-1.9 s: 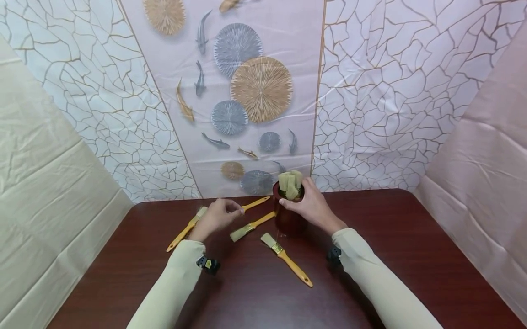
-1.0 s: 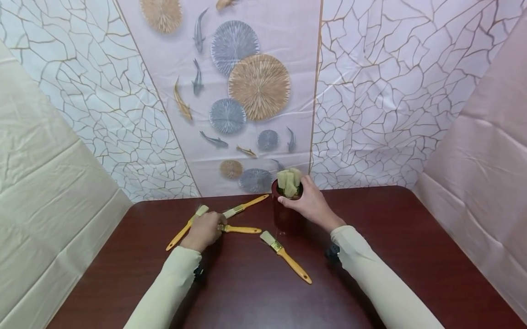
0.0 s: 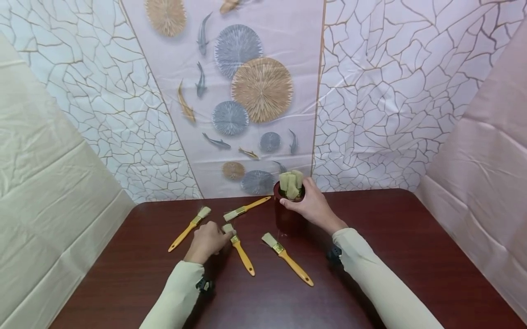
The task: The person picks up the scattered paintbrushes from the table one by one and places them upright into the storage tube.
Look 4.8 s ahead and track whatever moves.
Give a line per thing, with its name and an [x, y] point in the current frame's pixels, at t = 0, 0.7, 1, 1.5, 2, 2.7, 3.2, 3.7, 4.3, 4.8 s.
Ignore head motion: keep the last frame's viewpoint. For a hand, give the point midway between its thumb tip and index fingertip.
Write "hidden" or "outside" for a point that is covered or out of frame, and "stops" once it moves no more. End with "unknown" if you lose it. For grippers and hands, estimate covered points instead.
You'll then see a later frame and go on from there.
yellow-handled paintbrush: [239, 249] [236, 253] [240, 236] [250, 187] [271, 160] [278, 179] hidden hidden hidden hidden
left hand: [235, 239] [244, 239] [248, 222] [257, 172] [277, 146] [281, 167] [283, 178] [282, 174] [243, 200] [247, 211]

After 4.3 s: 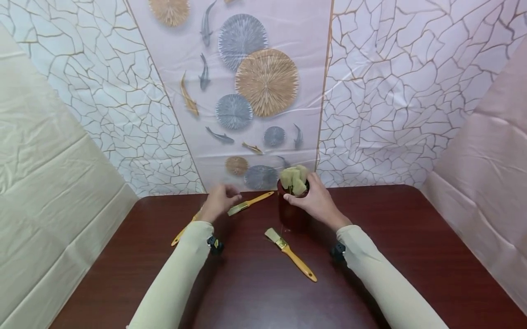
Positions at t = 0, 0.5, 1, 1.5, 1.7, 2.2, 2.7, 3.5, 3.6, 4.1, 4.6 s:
yellow-handled paintbrush: [250, 202] [256, 204] [248, 227] [247, 233] [247, 233] [246, 233] [248, 234] [260, 203] [263, 195] [287, 161] [305, 183]
left hand: [246, 196] [250, 207] [244, 214] [248, 212] [246, 211] [246, 218] [250, 225] [262, 184] [266, 178] [286, 153] [299, 169]

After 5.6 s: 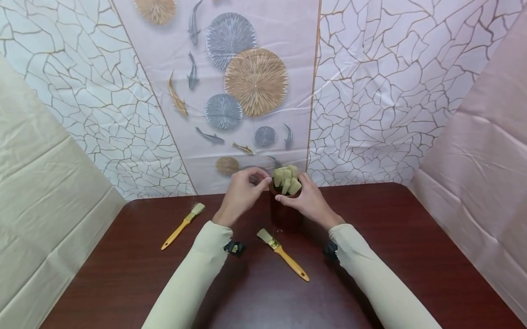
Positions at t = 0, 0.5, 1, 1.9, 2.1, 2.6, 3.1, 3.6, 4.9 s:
yellow-handled paintbrush: [183, 226] [183, 226] [182, 226] [204, 236] [210, 238] [221, 240] [233, 240] [240, 240] [253, 162]
left hand: [274, 178] [211, 185] [191, 216] [212, 230] [218, 232] [228, 232] [240, 233] [248, 235] [260, 156]

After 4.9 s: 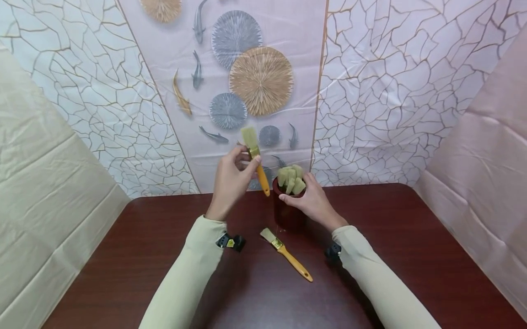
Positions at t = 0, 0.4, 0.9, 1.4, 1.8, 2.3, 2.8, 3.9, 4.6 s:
yellow-handled paintbrush: [258, 162] [277, 163] [283, 179] hidden hidden hidden hidden hidden hidden
yellow-handled paintbrush: [287, 254] [287, 254] [287, 254] [287, 254] [287, 254] [287, 254] [287, 254] [311, 264] [325, 263]
left hand: [264, 155] [283, 157] [289, 173] [289, 187] [283, 181] [292, 186] stops
right hand: [293, 181] [292, 182] [292, 183] [291, 184] [292, 182] [303, 173] [309, 180] [318, 269] [322, 251]

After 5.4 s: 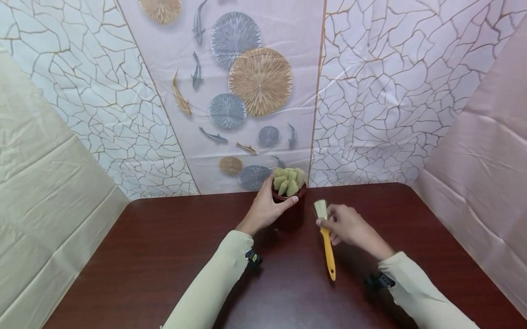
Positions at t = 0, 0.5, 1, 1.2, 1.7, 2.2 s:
yellow-handled paintbrush: [326, 239] [320, 174] [298, 173] [291, 177] [297, 179] hidden
right hand: [324, 223] [325, 162] [304, 160] [298, 165] [302, 174] [302, 176]

